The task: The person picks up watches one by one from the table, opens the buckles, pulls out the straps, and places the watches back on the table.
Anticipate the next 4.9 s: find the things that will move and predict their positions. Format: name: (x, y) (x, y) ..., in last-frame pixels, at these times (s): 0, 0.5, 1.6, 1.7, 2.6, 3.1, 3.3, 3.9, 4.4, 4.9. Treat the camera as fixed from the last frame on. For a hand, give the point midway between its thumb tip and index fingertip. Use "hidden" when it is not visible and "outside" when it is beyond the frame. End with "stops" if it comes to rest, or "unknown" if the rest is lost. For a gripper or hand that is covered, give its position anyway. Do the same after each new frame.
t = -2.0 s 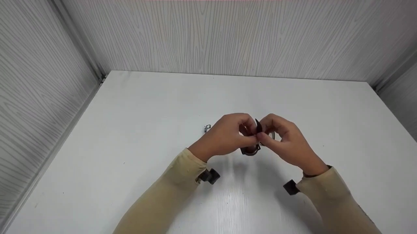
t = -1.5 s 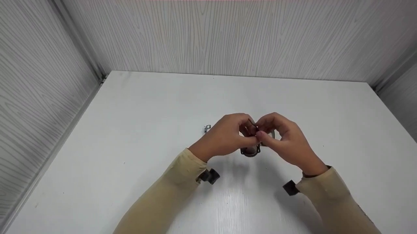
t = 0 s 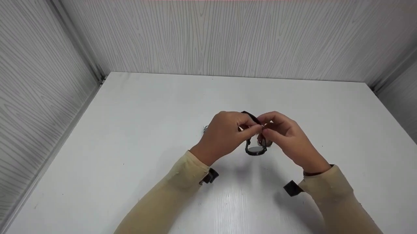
black round-faced watch with silver buckle: (256, 150) (257, 144) (253, 141) (254, 142) (255, 143) stops
left hand: (256, 127) (254, 120) (258, 121) (258, 121) (256, 119) (257, 121) (257, 122) (253, 117) (254, 120) (253, 116)

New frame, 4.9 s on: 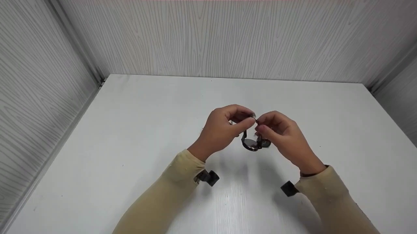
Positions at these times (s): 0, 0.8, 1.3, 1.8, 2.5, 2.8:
black round-faced watch with silver buckle: (251, 144) (252, 143) (251, 136) (245, 149) (243, 146) (242, 144)
left hand: (251, 115) (252, 116) (243, 111) (237, 125) (234, 123) (236, 118)
right hand: (254, 123) (255, 124) (261, 118) (254, 126) (250, 123) (255, 121)

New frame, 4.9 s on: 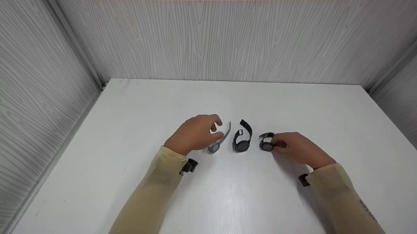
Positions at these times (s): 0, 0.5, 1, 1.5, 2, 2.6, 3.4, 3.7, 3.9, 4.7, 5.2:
black digital watch: (267, 146) (267, 144) (265, 135) (263, 133) (260, 133) (261, 133) (256, 139) (250, 143) (253, 151) stops
left hand: (218, 128) (218, 128) (218, 129) (218, 129) (220, 122) (230, 120) (250, 124) (248, 129) (252, 137) (246, 142) (245, 145)
right hand: (270, 147) (272, 143) (270, 135) (268, 131) (267, 131) (267, 131) (261, 135) (261, 126) (258, 132) (255, 141) (255, 143)

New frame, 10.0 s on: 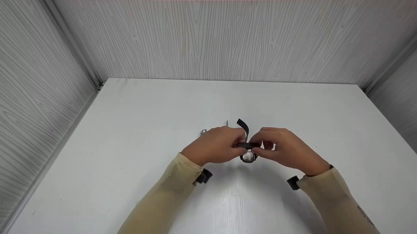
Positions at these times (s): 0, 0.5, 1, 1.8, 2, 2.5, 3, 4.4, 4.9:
black digital watch: (248, 156) (245, 152) (241, 151) (242, 154) (241, 154) (241, 158) (243, 160) (245, 148) (249, 151)
left hand: (238, 146) (244, 139) (244, 143) (245, 140) (245, 140) (244, 144) (248, 147) (250, 136) (250, 139)
right hand: (249, 147) (248, 143) (246, 143) (248, 140) (248, 140) (249, 142) (253, 143) (253, 136) (255, 138)

